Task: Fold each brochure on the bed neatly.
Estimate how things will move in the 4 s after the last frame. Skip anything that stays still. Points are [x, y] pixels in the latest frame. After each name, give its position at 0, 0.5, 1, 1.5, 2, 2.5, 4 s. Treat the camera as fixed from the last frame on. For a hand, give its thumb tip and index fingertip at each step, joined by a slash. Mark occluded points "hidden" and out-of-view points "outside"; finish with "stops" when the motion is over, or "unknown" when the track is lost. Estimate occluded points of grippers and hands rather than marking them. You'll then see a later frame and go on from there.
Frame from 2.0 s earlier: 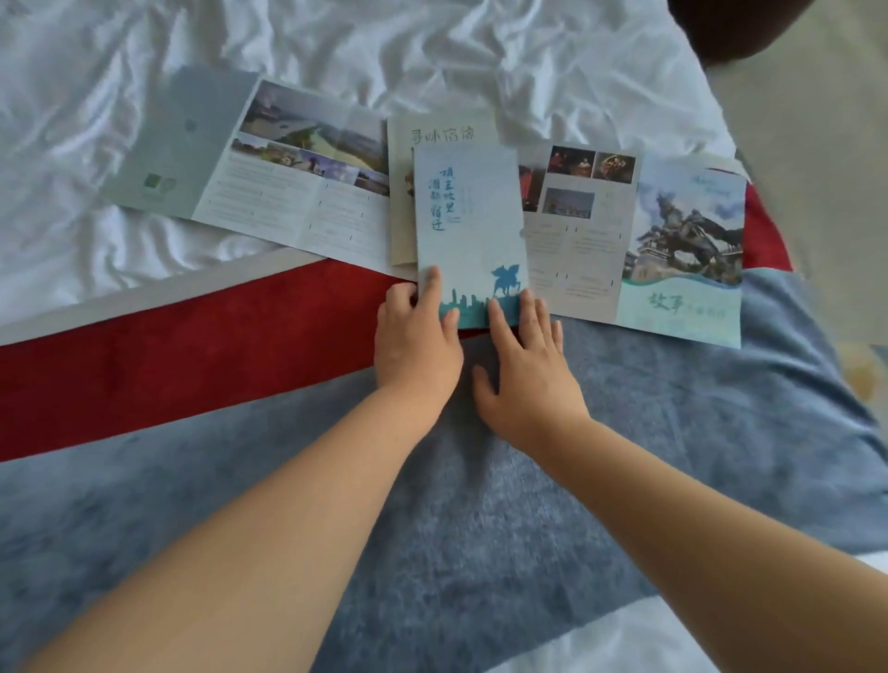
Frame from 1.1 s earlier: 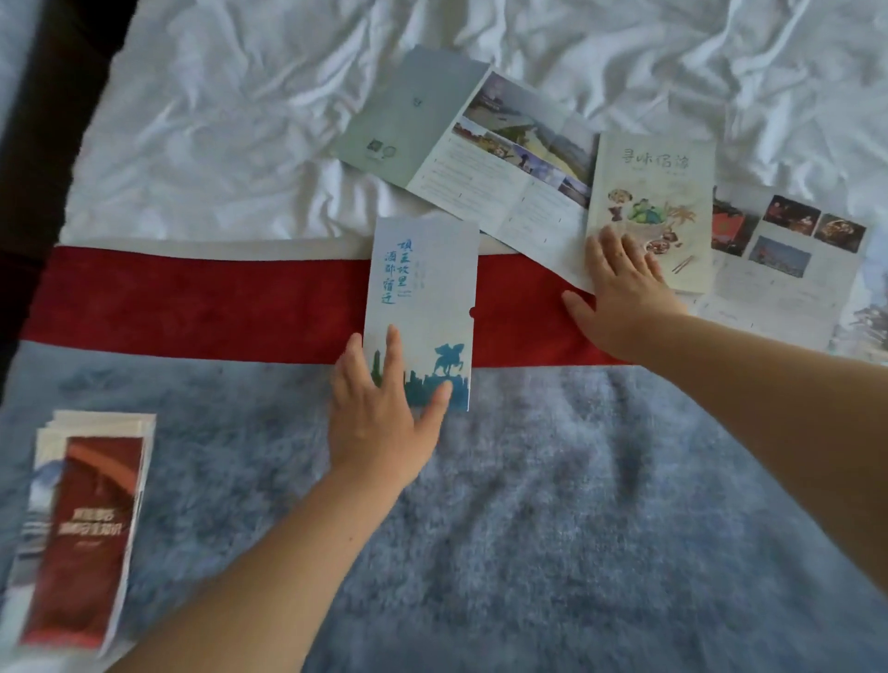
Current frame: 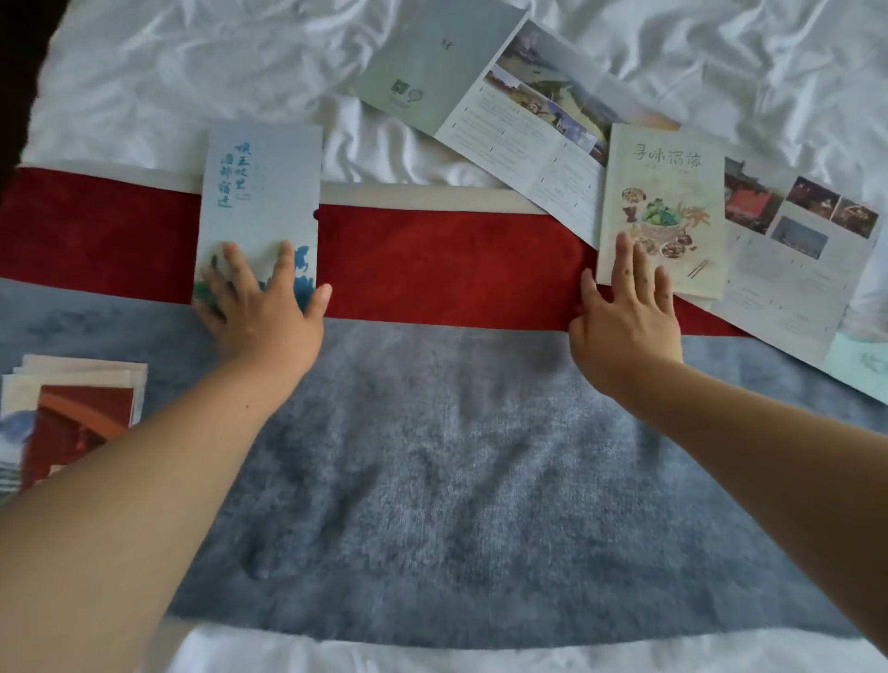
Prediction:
light blue brochure sleeve with teal skyline: [258, 215] [248, 211] [169, 237] stops
cream booklet with food illustration: [663, 211] [631, 215] [330, 239] [369, 243] [342, 229] [331, 228] [331, 228]
accordion brochure with horse statue cover: [583, 173] [583, 173] [583, 173] [583, 173] [646, 208] [569, 317] [528, 410]
left hand: [325, 286]/[283, 244] [346, 312]/[321, 260] [323, 275]/[306, 228] [464, 304]/[405, 235] [404, 324]/[420, 230] [411, 368]/[371, 300] [312, 468]/[246, 398]
right hand: [580, 310]/[596, 262] [542, 312]/[578, 258] [309, 385]/[286, 317] [558, 314]/[536, 263] [574, 310]/[589, 247] [559, 461]/[542, 405] [444, 471]/[453, 406]

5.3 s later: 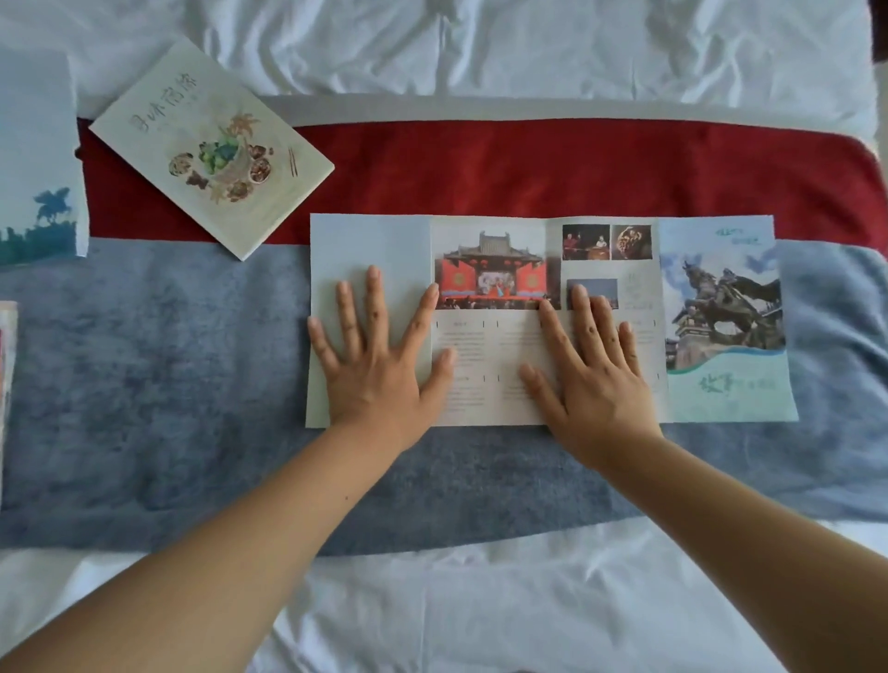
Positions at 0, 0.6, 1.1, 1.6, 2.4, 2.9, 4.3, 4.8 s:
accordion brochure with horse statue cover: [547, 321] [353, 370] [336, 368] [379, 362] [389, 371] [389, 367] [354, 390] [340, 388]
left hand: [445, 348]/[423, 284] [279, 417]/[220, 352] [271, 403]/[168, 324] [316, 405]/[210, 306] [300, 415]/[210, 341] [307, 420]/[198, 357] [376, 411]/[322, 342] [367, 421]/[315, 335]
right hand: [529, 364]/[554, 300] [365, 425]/[377, 350] [373, 416]/[389, 341] [395, 399]/[402, 333] [347, 409]/[346, 345] [315, 375]/[333, 312] [423, 399]/[436, 336] [385, 393]/[407, 333]

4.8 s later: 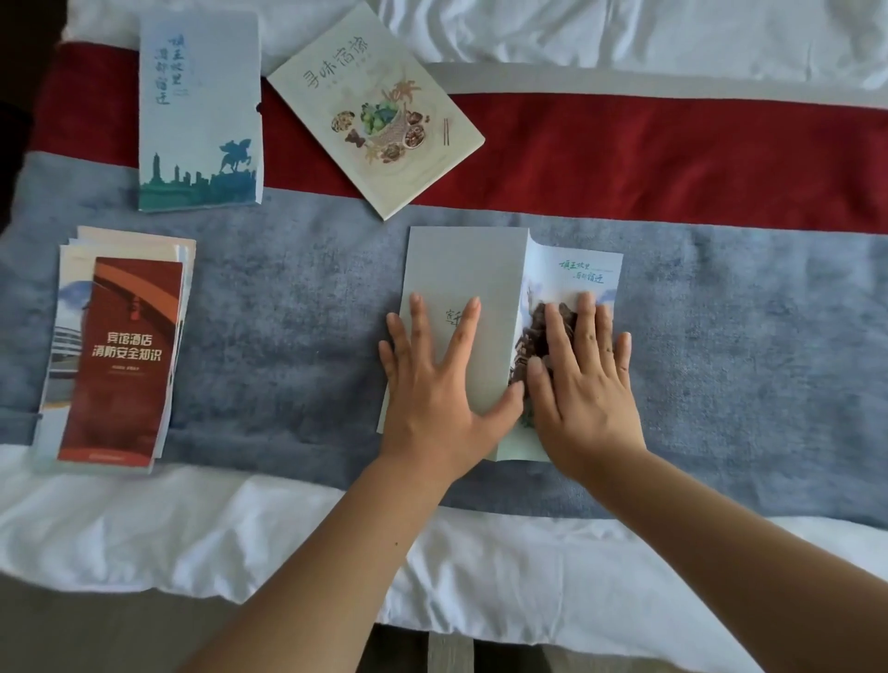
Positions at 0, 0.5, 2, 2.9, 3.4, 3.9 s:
accordion brochure with horse statue cover: [511, 344] [352, 295] [109, 323] [46, 363] [61, 349] [87, 340]
left hand: [518, 383]/[473, 295] [351, 357]/[337, 279] [150, 371]/[156, 334] [91, 388]/[110, 349] [114, 371]/[96, 329] [127, 368]/[106, 324]
right hand: [539, 358]/[555, 303] [393, 347]/[402, 281] [211, 392]/[193, 318] [147, 372]/[143, 337] [117, 365]/[137, 304] [129, 360]/[139, 302]

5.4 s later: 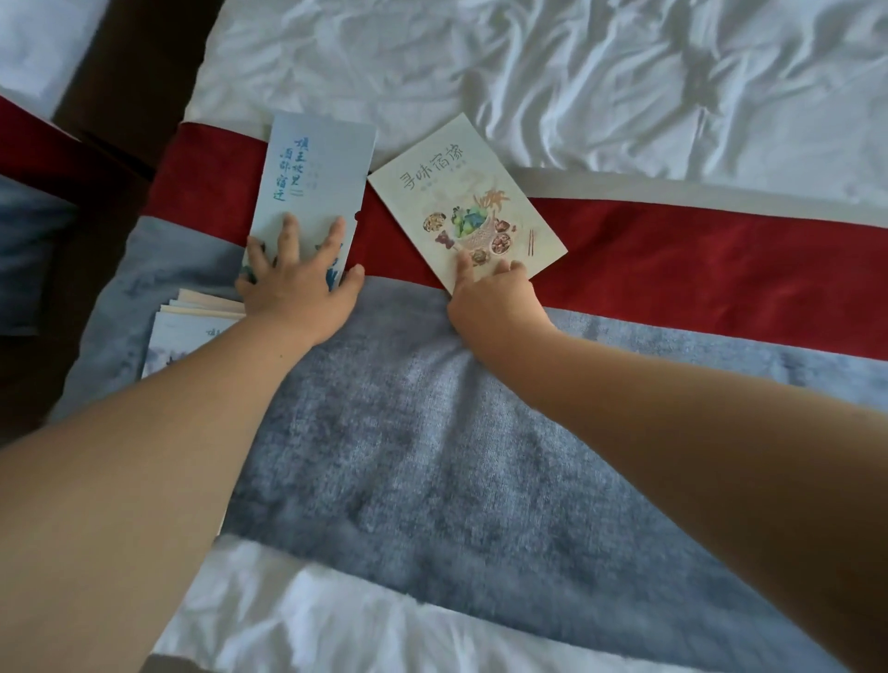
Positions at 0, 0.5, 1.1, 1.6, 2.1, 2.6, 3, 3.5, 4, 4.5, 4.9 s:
light blue brochure sleeve with teal skyline: [309, 201] [328, 210] [416, 404] [411, 402] [410, 406] [405, 408] [402, 405] [392, 399] [386, 395] [389, 398] [397, 402]
cream booklet with food illustration: [468, 214] [508, 292] [542, 430] [531, 432] [530, 430] [557, 422] [564, 417] [533, 419] [532, 403] [505, 404] [488, 399]
left hand: [360, 270]/[338, 222] [374, 282]/[317, 212] [471, 491]/[405, 414] [474, 488]/[402, 416] [467, 494]/[396, 414] [450, 486]/[401, 421] [452, 482]/[401, 420] [452, 478]/[394, 417] [449, 474]/[373, 412] [447, 476]/[389, 413] [456, 481]/[401, 420]
right hand: [490, 303]/[464, 257] [521, 395]/[497, 332] [536, 550]/[524, 461] [488, 536]/[506, 441] [525, 467]/[552, 387] [618, 431]/[593, 408] [613, 429]/[603, 412] [573, 440]/[610, 389] [572, 437]/[608, 382] [543, 422]/[569, 370] [495, 435]/[521, 373]

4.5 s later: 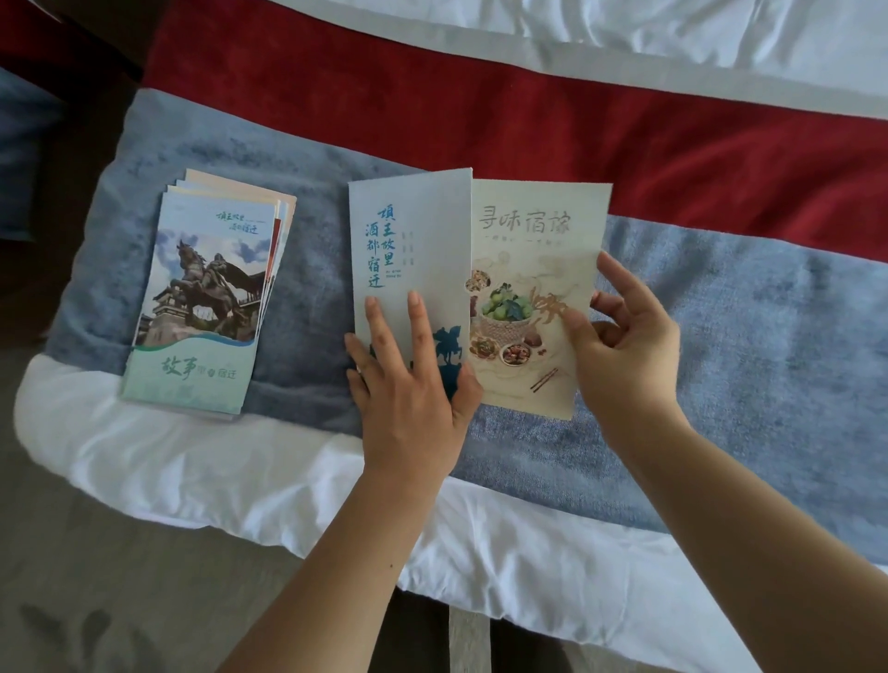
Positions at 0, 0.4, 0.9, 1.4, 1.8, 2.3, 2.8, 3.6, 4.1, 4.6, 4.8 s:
light blue brochure sleeve with teal skyline: [412, 282] [418, 290] [419, 287] [414, 282] [418, 280] [414, 281] [186, 289] [213, 286] [229, 284] [223, 298] [251, 316]
cream booklet with food illustration: [527, 296] [508, 294] [500, 284] [476, 233] [477, 225] [473, 226] hidden hidden hidden hidden hidden
stack of leaflets with red cover: [277, 246] [277, 246] [277, 246] [277, 246] [277, 246] [277, 246] [277, 246] [277, 246] [277, 246] [224, 192] [244, 205]
left hand: [468, 359]/[410, 299] [475, 368]/[421, 312] [447, 335]/[421, 282] [426, 329]/[418, 279] [423, 310]/[409, 258] [384, 293]/[382, 257] [151, 265]/[145, 230] [188, 287]/[182, 244] [206, 289]/[199, 246] [203, 293]/[193, 258] [235, 301]/[223, 273]
right hand: [566, 310]/[600, 251] [516, 325]/[546, 266] [497, 330]/[534, 280] [449, 333]/[477, 286] [437, 307]/[459, 255] [439, 317]/[446, 263] [221, 338]/[221, 272] [216, 316]/[217, 260] [226, 315]/[232, 262] [241, 316]/[242, 260] [253, 319]/[287, 260]

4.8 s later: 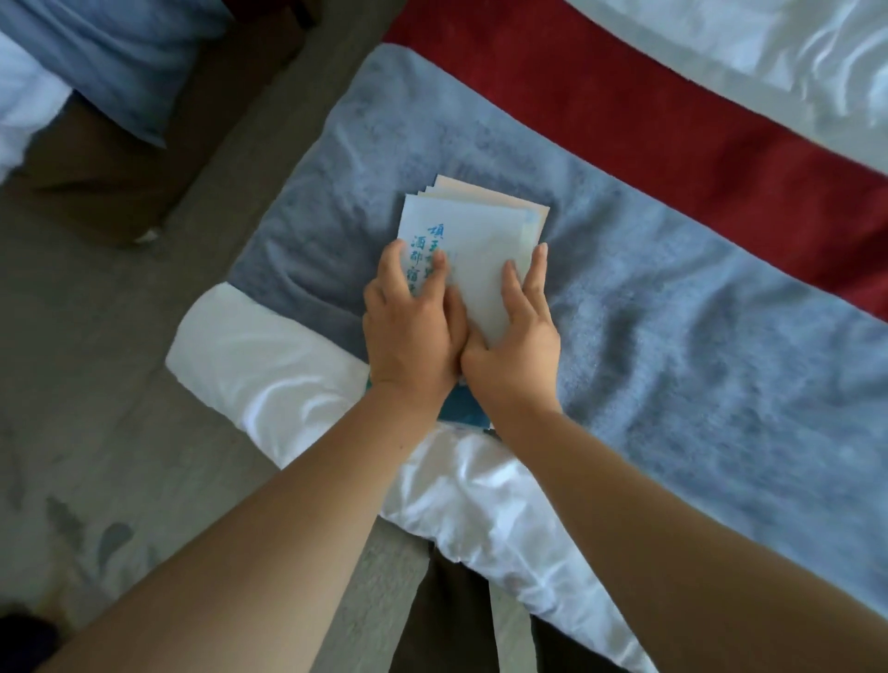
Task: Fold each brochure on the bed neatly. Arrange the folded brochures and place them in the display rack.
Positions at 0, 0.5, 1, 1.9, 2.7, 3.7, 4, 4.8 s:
light blue brochure sleeve with teal skyline: [457, 305] [588, 352] outside hidden hidden hidden hidden hidden
stack of leaflets with red cover: [494, 197] [633, 236] outside hidden hidden hidden hidden hidden
left hand: [447, 287]/[434, 254] [588, 332]/[568, 289] outside unknown
right hand: [469, 312]/[511, 261] [612, 332]/[640, 295] outside unknown

